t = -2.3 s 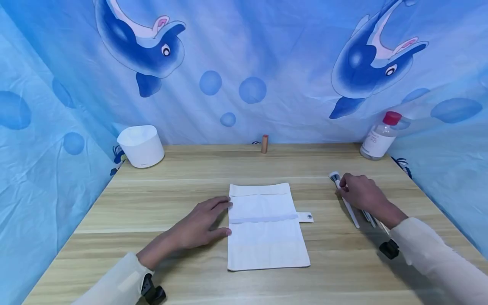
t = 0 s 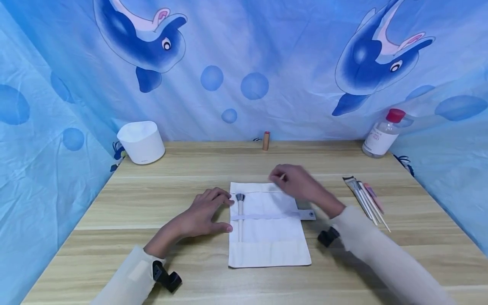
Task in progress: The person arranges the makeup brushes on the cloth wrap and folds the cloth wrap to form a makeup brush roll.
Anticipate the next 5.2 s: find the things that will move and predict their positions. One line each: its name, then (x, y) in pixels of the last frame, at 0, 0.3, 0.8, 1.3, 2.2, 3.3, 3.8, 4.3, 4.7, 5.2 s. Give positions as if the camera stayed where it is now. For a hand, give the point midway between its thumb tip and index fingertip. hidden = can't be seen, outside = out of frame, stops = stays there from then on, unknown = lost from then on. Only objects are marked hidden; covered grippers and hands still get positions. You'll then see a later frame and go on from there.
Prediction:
wide flat makeup brush with silver handle: (357, 196) (357, 196) (354, 196) (332, 194) (255, 190) (255, 222) stops
small white makeup brush with gray tip: (366, 202) (366, 202) (366, 202) (366, 202) (366, 202) (366, 202) (365, 202) (364, 202) (336, 185) (276, 178)
right hand: (268, 179) (337, 177) (347, 194) (320, 185) (248, 174) (269, 192) (351, 185) (355, 193) (329, 171) (276, 163)

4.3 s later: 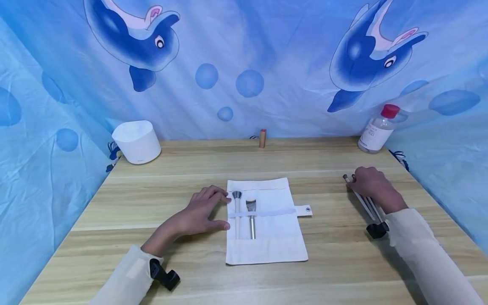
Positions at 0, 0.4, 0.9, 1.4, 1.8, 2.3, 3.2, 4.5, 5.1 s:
small white makeup brush with gray tip: (359, 198) (332, 182) (272, 175) (262, 198) (266, 214) stops
slim makeup brush with black ferrule: (363, 195) (363, 195) (363, 195) (363, 195) (363, 195) (362, 195) (360, 195) (274, 195) (273, 217)
right hand: (351, 189) (325, 168) (272, 161) (258, 191) (263, 208) (307, 180) (353, 190) (271, 186) (274, 210)

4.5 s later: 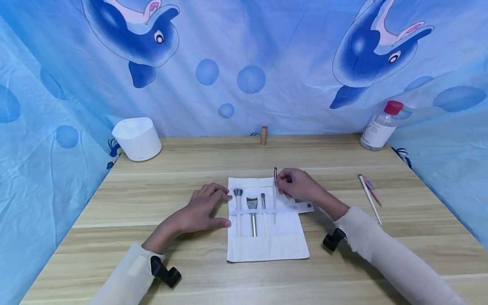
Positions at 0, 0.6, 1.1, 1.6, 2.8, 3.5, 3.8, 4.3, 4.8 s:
slim makeup brush with black ferrule: (275, 193) (275, 215) stops
thin all-white makeup brush: (371, 200) (371, 200) (371, 200) (369, 200) (283, 178) (283, 206) (283, 212) stops
right hand: (272, 184) (275, 208) unknown

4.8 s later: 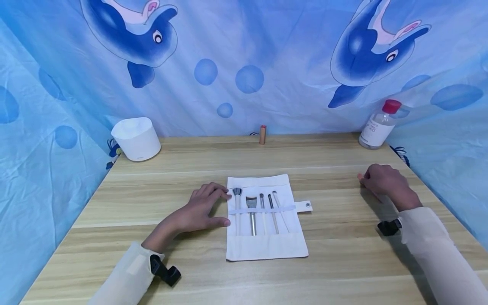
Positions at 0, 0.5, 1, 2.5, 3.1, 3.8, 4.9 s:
white cloth wrap with snap tab: (265, 217) (265, 217) (265, 217) (265, 217) (272, 207) (265, 203) (265, 200)
large round makeup brush with white handle: (238, 212) (238, 212) (238, 212) (238, 212) (249, 217) (267, 222) hidden
wide flat makeup brush with silver handle: (252, 216) (252, 216) (252, 216) (252, 216) (262, 211) (271, 208) (270, 208)
small white makeup brush with gray tip: (264, 213) (264, 213) (264, 213) hidden (270, 205) (269, 199) (269, 199)
slim makeup brush with black ferrule: (274, 213) (274, 213) (274, 213) hidden (278, 203) (269, 193) (269, 192)
thin all-white makeup brush: (281, 211) (281, 211) (281, 211) hidden (283, 199) (267, 188) (267, 187)
small pink makeup brush: (369, 187) (322, 173) (288, 185) hidden (294, 198) (272, 180) (272, 179)
left hand: (225, 211) (225, 211) (225, 211) (223, 191) (217, 206) (230, 233) (237, 223)
right hand: (362, 184) (315, 163) (285, 173) (251, 225) (258, 262) (299, 228) (291, 221)

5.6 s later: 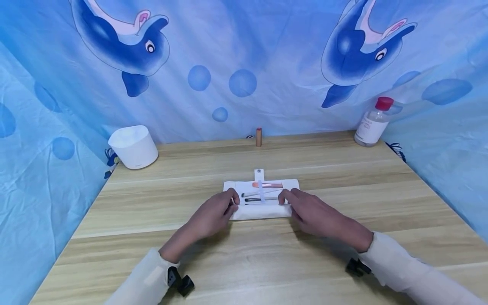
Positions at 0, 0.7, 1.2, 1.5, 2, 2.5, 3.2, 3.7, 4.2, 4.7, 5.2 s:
white cloth wrap with snap tab: (262, 201) (262, 199) (262, 198) (261, 197) (261, 197) (261, 195) (262, 193) (261, 192) (259, 190) (260, 191) (260, 196)
left hand: (233, 207) (236, 215) (235, 210) (234, 205) (236, 202) (235, 200) (234, 194) (235, 189) (238, 197) (237, 199) (236, 202)
right hand: (285, 208) (283, 212) (282, 208) (281, 205) (282, 203) (279, 197) (280, 194) (280, 198) (278, 192) (279, 194) (271, 195)

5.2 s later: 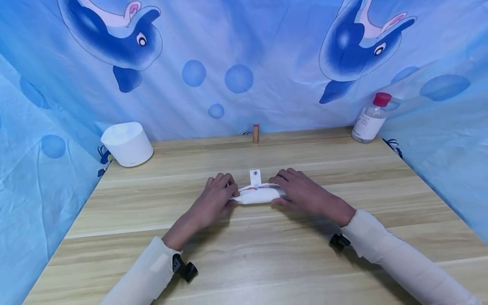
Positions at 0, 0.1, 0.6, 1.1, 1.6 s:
right hand: (268, 194) (267, 195) (265, 202) (255, 197) (252, 201)

